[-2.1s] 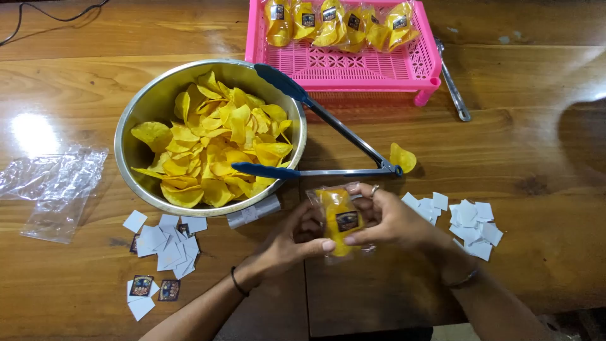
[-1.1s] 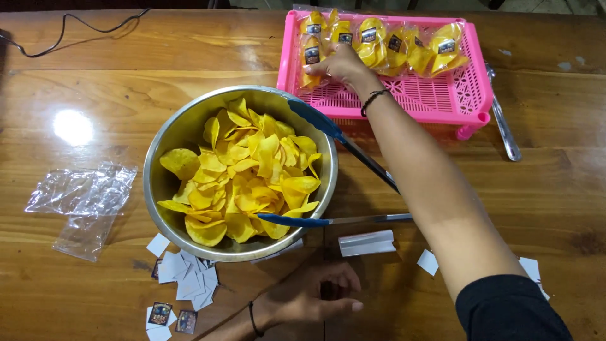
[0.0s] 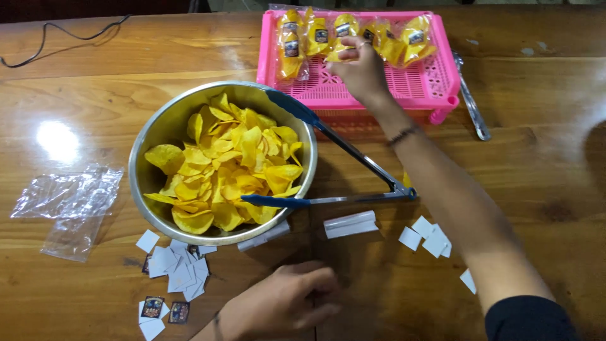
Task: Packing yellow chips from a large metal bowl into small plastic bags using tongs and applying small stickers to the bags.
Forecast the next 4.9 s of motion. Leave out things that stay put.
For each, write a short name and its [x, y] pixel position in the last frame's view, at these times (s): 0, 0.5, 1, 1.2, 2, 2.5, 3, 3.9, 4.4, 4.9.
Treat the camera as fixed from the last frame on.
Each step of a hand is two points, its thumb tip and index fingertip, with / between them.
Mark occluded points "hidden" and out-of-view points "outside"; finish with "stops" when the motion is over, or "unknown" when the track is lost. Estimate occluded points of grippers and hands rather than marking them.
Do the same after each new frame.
small clear plastic bag: hidden hidden hidden hidden hidden hidden hidden [349, 232] [350, 238] [354, 255]
left hand: [335, 310]/[327, 300] [302, 282]/[302, 270] [339, 246]/[338, 235] [336, 243]/[333, 237] [337, 248]/[330, 242] [336, 245]/[330, 243] [337, 245]/[338, 238] [338, 248]/[341, 241] [339, 248]/[339, 246] [340, 249]/[342, 247]
right hand: [329, 65]/[341, 41] [370, 243]/[373, 247] [347, 243]/[350, 234] [346, 248]/[356, 240] [350, 242]/[359, 237] [348, 243]/[359, 246] [350, 243]/[356, 248] [350, 246]/[356, 247] [350, 246]/[352, 250] [356, 265]/[367, 273]

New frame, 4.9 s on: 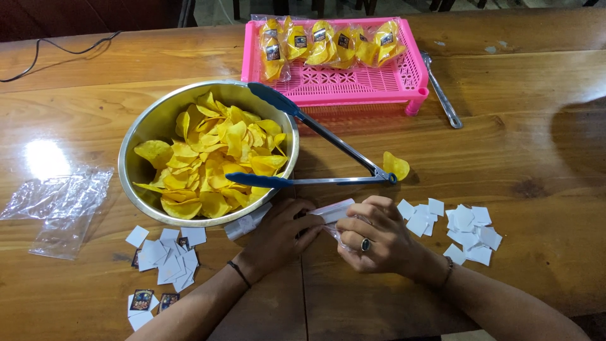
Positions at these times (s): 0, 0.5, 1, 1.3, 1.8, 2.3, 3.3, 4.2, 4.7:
small clear plastic bag: [333, 225] [346, 221] [336, 225] [334, 211] [338, 190] [340, 196] [329, 239] [301, 288] [301, 288]
left hand: [321, 225]/[323, 223] [324, 224]/[324, 215] [323, 223]/[318, 214] [312, 213]/[309, 212] [305, 205]/[302, 203] [307, 207]/[303, 206] [287, 207]/[313, 205] [336, 262]/[337, 244] [337, 270]/[336, 250]
right hand: [335, 235]/[346, 242] [366, 199]/[372, 202] [348, 212]/[358, 184] [362, 208]/[363, 166] [377, 190]/[375, 145] [380, 167]/[377, 170] [369, 184]/[364, 189] [329, 237]/[326, 229] [327, 241]/[330, 236]

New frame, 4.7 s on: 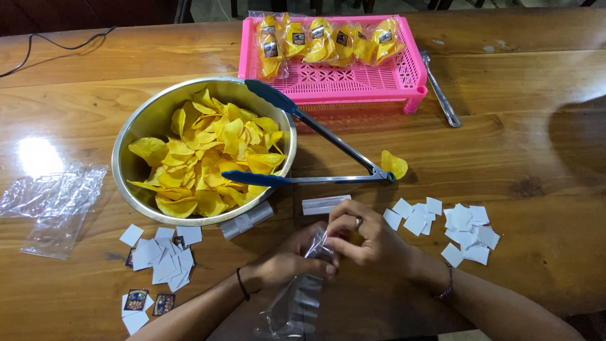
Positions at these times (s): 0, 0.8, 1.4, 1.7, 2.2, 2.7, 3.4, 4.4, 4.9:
small clear plastic bag: [298, 289] [310, 268] [309, 262] [312, 260] [305, 265] [306, 261] [314, 256] [314, 259] [306, 273]
left hand: [335, 271]/[334, 250] [331, 241]/[328, 243] [331, 246]/[335, 241] [332, 247]/[333, 244] [331, 247]/[333, 247] [315, 255]/[344, 259] [322, 263]/[329, 261] [327, 258]/[324, 269] [298, 237]/[331, 266]
right hand: [325, 241]/[328, 236] [339, 225]/[344, 229] [343, 244]/[346, 245] [350, 239]/[355, 245] [340, 250]/[337, 233] [347, 244]/[335, 237] [353, 231]/[350, 220] [353, 245]/[339, 230] [358, 241]/[340, 236]

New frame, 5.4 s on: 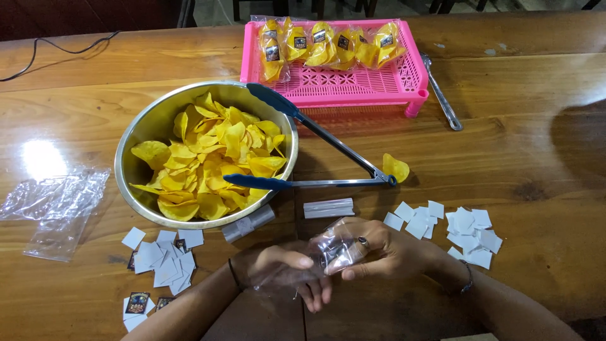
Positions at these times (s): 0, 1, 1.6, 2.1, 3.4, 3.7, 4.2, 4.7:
blue-tipped metal tongs: [316, 157] [316, 157] [316, 157] [316, 157] [334, 130] [333, 135] [302, 134] [317, 114]
yellow chip: hidden hidden hidden hidden hidden hidden [221, 138] [210, 125]
left hand: [309, 262]/[330, 288] [322, 284]/[341, 273] [318, 263]/[336, 265] [319, 270]/[339, 261] [321, 274]/[338, 263] [320, 273]/[338, 263] [321, 273]/[338, 263] [316, 272]/[335, 256]
right hand: [344, 279]/[328, 273] [347, 242]/[339, 256] [344, 237]/[340, 240] [359, 192]/[367, 155] [344, 157]/[351, 129] [343, 154]/[350, 121] [306, 139]/[297, 123] [329, 128]/[333, 101]

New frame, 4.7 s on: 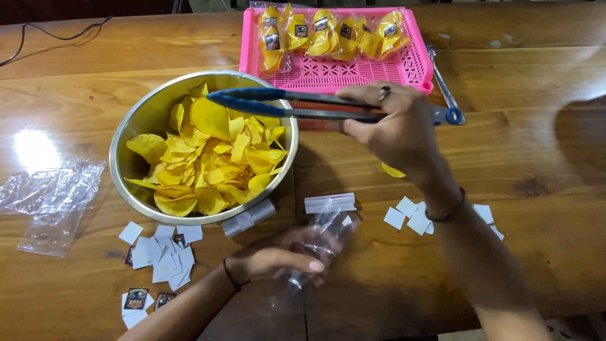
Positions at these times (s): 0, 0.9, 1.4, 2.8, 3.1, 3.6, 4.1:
small clear plastic bag: [317, 254] [289, 229] [287, 234] [310, 267] stops
blue-tipped metal tongs: [324, 106] [412, 110] [404, 133] [334, 142] [318, 158] [349, 134] [339, 147]
yellow chip: [210, 117] [284, 149] [285, 189] [320, 296] [318, 295] stops
left hand: [319, 269]/[338, 252] [308, 235]/[301, 196] [306, 237]/[297, 211] [329, 278]/[327, 218] [326, 276]/[323, 221] [325, 272]/[321, 216] [325, 270]/[320, 215]
right hand: [334, 122]/[339, 93] [432, 134]/[433, 89] [427, 147]/[418, 112] [334, 170]/[330, 124] [318, 169]/[312, 149] [366, 154]/[362, 119] [331, 167]/[330, 130]

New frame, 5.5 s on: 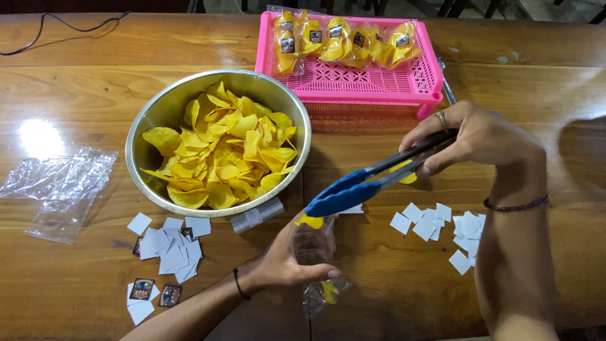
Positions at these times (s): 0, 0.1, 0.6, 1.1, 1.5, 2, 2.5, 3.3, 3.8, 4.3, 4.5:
small clear plastic bag: [319, 265] [319, 265] [319, 262] [320, 266] [322, 241] [317, 215] [320, 224] [335, 233] [332, 227] [310, 217] [310, 210]
blue-tipped metal tongs: [393, 170] [392, 173] [374, 120] [303, 179] [323, 159] [343, 132] [355, 132] [354, 159] [359, 137] [394, 117] [439, 120]
yellow chip: [310, 221] [312, 225] [310, 255] [312, 261] hidden hidden hidden hidden hidden hidden hidden
yellow chip: hidden hidden hidden hidden hidden hidden hidden hidden [257, 131] [279, 128] [316, 142]
left hand: [339, 275]/[339, 215] [338, 275]/[331, 230] [337, 267]/[333, 215] [337, 271]/[329, 197] [337, 286]/[350, 239] [329, 238]/[335, 216] [338, 262]/[339, 230] [338, 266]/[340, 246] [336, 264]/[338, 240] [331, 252]/[331, 225] [332, 244]/[327, 217]
right hand: [423, 175]/[401, 151] [424, 179]/[400, 157] [380, 157]/[366, 147] [314, 219]/[316, 206] [317, 204]/[321, 199] [346, 188]/[343, 178] [336, 188]/[345, 184] [311, 181]/[348, 137] [328, 150]/[349, 128] [401, 138]/[398, 103] [447, 142]/[441, 101]

